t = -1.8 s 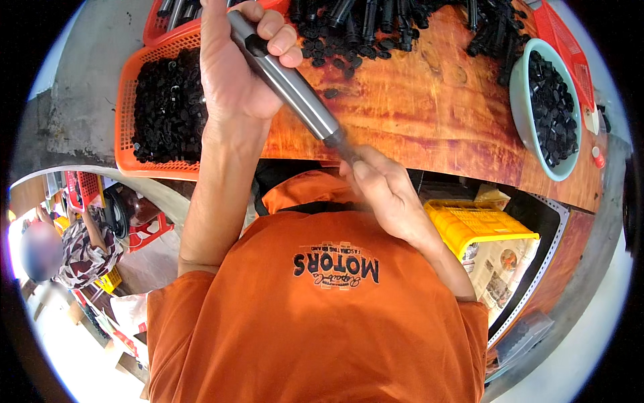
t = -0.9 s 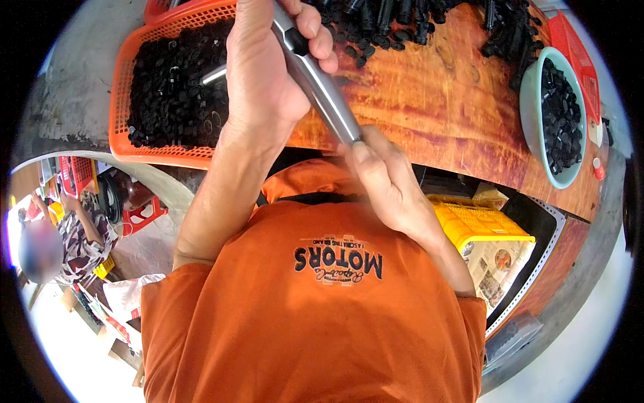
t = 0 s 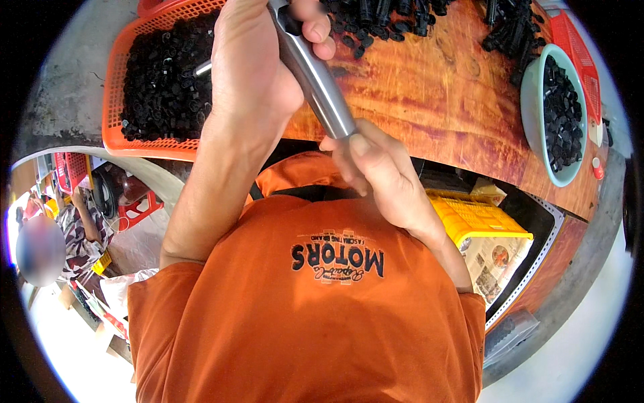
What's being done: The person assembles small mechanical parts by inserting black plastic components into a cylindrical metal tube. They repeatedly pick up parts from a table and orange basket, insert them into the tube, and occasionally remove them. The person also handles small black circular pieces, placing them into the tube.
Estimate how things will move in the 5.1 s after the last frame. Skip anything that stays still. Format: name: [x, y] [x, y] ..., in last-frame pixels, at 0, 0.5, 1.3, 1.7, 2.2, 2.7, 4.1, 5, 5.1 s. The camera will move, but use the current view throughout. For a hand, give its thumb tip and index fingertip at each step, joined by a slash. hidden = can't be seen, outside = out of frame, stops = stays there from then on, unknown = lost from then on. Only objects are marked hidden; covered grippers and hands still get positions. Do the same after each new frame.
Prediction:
silver metal tube: [310, 69] [330, 60] [324, 58] [378, 94] [335, 73] [329, 69] [329, 57] [343, 66] [343, 67]
long black plastic insert: [353, 156] [365, 158] [378, 154] [399, 175] [391, 151] [381, 153] [370, 141] [375, 143] [377, 142]
left hand: outside outside outside outside/[366, 37] outside/[312, 22] outside/[312, 16] outside outside/[324, 12] outside/[325, 11]
right hand: [359, 134]/[327, 145] [368, 120]/[335, 145] [458, 168]/[409, 88] [467, 143]/[459, 73] [357, 156]/[374, 136] [378, 158]/[361, 145] [365, 141]/[355, 151] [350, 154]/[383, 155] [353, 152]/[384, 155]

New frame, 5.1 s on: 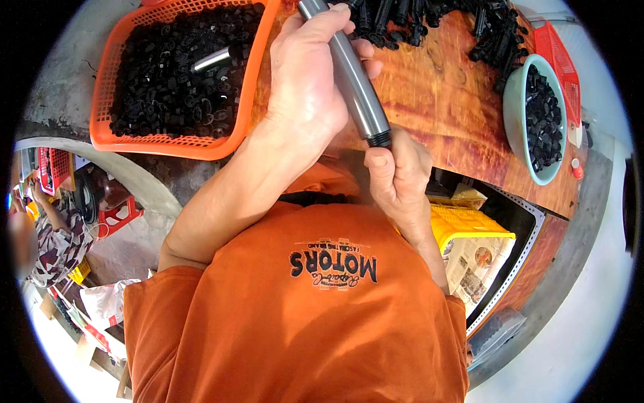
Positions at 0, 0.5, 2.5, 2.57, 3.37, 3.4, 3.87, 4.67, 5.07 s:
silver metal tube: [349, 69] [357, 72] [219, 110] [223, 108] [297, 108] [299, 111] [311, 119] [326, 114] [332, 119]
long black plastic insert: [379, 140] [391, 141] [239, 179] [243, 179] [282, 192] [278, 194] [279, 196] [308, 189] [313, 191]
left hand: [340, 4]/[337, 15] [327, 5]/[343, 23] [201, 65]/[221, 52] [206, 63]/[226, 51] [284, 42]/[337, 51] [286, 43]/[340, 53] [312, 51]/[354, 62] [333, 51]/[352, 70] [335, 54]/[356, 77]
right hand: [356, 149]/[382, 155] [391, 150]/[388, 135] [393, 48]/[393, 43] [392, 50]/[392, 46] [360, 68]/[368, 63] [361, 68]/[369, 64] [364, 68]/[370, 64] [368, 81]/[360, 87] [368, 83]/[365, 90]

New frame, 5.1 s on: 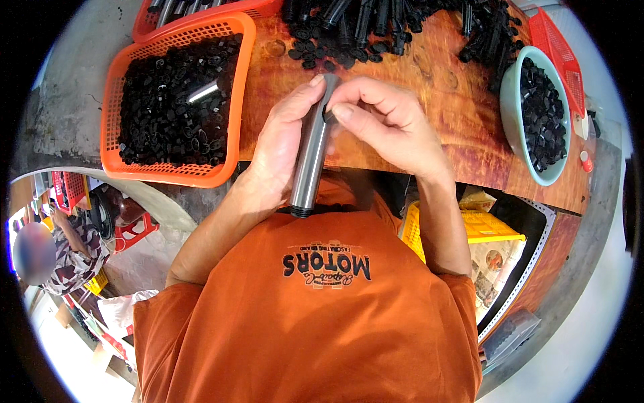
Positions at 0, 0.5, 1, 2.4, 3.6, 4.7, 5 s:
silver metal tube: [314, 143] [317, 140] [326, 142] [370, 140] [408, 166] [404, 181] [406, 175]
long black plastic insert: [300, 213] [310, 215] [325, 219] hidden hidden hidden hidden
small black oval button: [329, 116] [329, 110] [340, 120] [383, 126] hidden hidden hidden
left hand: [311, 79]/[334, 99] [310, 77]/[335, 86] [303, 76]/[334, 68] [369, 98]/[374, 82] [417, 151]/[412, 133] [440, 131]/[462, 115] [444, 129]/[468, 118]
right hand: [338, 108]/[338, 115] [335, 106]/[340, 100] [342, 134]/[349, 111] [356, 172]/[387, 125] [410, 184]/[399, 187] [411, 181]/[392, 189] [414, 175]/[393, 187]

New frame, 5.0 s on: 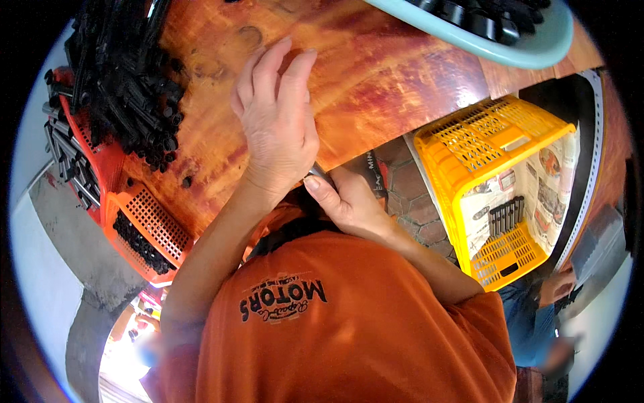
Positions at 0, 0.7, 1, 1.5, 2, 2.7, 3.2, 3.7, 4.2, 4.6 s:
silver metal tube: [316, 171] [292, 161] [231, 180] [205, 168] [196, 187] [197, 195] [162, 206] [176, 205] [204, 203] [211, 202]
small black oval button: hidden [286, 140] [224, 171] [197, 159] [184, 172] [186, 182] [152, 199] [167, 196] [207, 202] [217, 204]
round black end cap: hidden hidden hidden hidden hidden hidden [177, 193] [191, 209] [149, 205] [162, 210]
left hand: [303, 95]/[314, 53] [220, 144]/[221, 110] [226, 192]/[240, 178] [202, 172]/[223, 162] [189, 184]/[211, 187] [201, 197]/[212, 191] [171, 205]/[174, 191] [189, 206]/[187, 193] [222, 221]/[217, 207] [229, 224]/[224, 209]
right hand: [307, 181]/[322, 183] [290, 199]/[306, 171] [255, 204]/[256, 175] [235, 205]/[228, 165] unknown

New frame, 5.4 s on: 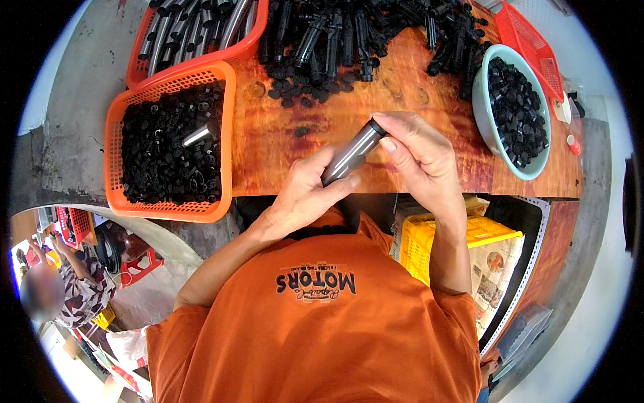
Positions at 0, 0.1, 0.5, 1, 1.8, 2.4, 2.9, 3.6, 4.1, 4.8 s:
silver metal tube: [347, 158] [348, 159] [349, 162] [348, 161] [354, 162] [345, 164] [363, 181] [370, 195] [379, 206] [363, 202]
small black oval button: hidden hidden hidden hidden [373, 168] [369, 174] [375, 191] hidden hidden hidden
round black end cap: [377, 128] [378, 129] [380, 136] [382, 140] [415, 158] [406, 172] [414, 186] hidden hidden [425, 198]
left hand: [360, 180]/[352, 167] [358, 180]/[352, 165] [354, 180]/[342, 170] [341, 175]/[332, 161] [305, 132]/[325, 133] [310, 129]/[332, 129] [330, 183]/[346, 167] [342, 212]/[354, 177] [353, 225]/[375, 194] [340, 221]/[352, 190]
right hand: [385, 142]/[380, 119] [384, 144]/[380, 122] [385, 151]/[384, 130] [383, 156]/[389, 134] [392, 177]/[391, 139] [382, 188]/[388, 156] [464, 210]/[443, 112] [442, 266]/[433, 119] [492, 229]/[433, 108] [504, 262]/[432, 74]

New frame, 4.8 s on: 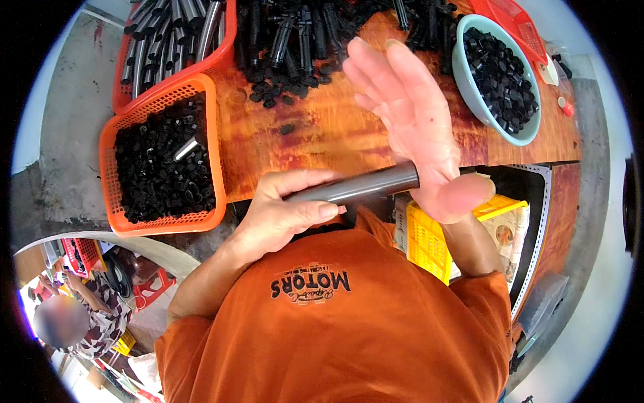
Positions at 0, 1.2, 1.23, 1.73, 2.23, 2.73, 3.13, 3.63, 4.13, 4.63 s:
silver metal tube: [352, 188] [324, 180] [330, 182] [350, 198] [358, 206] [360, 208] [358, 193] [337, 168] [329, 166] [334, 174]
round black end cap: [415, 174] hidden hidden [400, 188] [402, 186] [404, 183] [406, 181] [367, 140] [354, 124] [362, 139]
left hand: [331, 209]/[340, 178] [288, 130]/[315, 124] [310, 147]/[326, 140] [335, 220]/[346, 187] [339, 230]/[353, 189] [339, 227]/[356, 186] [341, 212]/[350, 171] [323, 201]/[322, 180] [291, 171]/[335, 177] [295, 176]/[339, 171]
right hand: [503, 226]/[391, 46] [354, 158]/[351, 120] [356, 156]/[353, 120] [503, 225]/[446, 57] [457, 272]/[428, 85] [454, 270]/[424, 80] [489, 108]/[409, 60] [343, 187]/[358, 98] [326, 184]/[335, 114] [325, 194]/[325, 156]

